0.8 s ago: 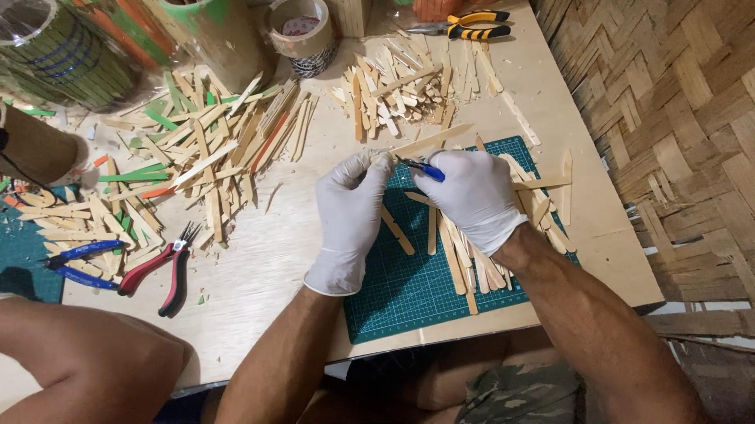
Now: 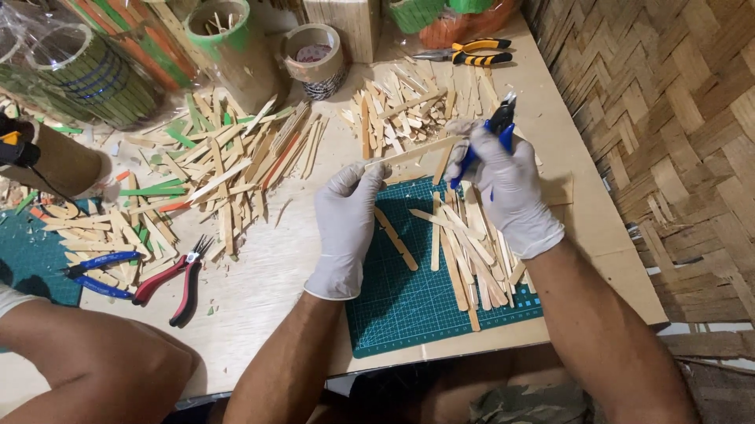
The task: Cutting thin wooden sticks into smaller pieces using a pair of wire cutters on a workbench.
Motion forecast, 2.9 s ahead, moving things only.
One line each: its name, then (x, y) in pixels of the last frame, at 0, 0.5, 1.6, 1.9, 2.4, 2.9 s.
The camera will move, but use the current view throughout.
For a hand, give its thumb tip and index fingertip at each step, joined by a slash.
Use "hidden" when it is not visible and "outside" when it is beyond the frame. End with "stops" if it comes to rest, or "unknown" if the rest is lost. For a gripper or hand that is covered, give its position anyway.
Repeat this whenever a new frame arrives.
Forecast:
blue-handled wire cutters: (495, 127) (512, 126) (488, 132) (490, 132) (501, 126) (500, 128)
notched wooden popsicle stick: (413, 153) (430, 138) (407, 159) (407, 160) (412, 156) (414, 152)
left hand: (388, 161)/(390, 163) (408, 173)/(403, 171) (384, 162)/(389, 157) (393, 165)/(394, 157) (412, 178)/(404, 160) (397, 174)/(389, 157)
right hand: (462, 130)/(462, 134) (471, 123)/(477, 128) (433, 152)/(446, 132) (434, 151)/(446, 130) (447, 152)/(457, 129) (452, 141)/(457, 134)

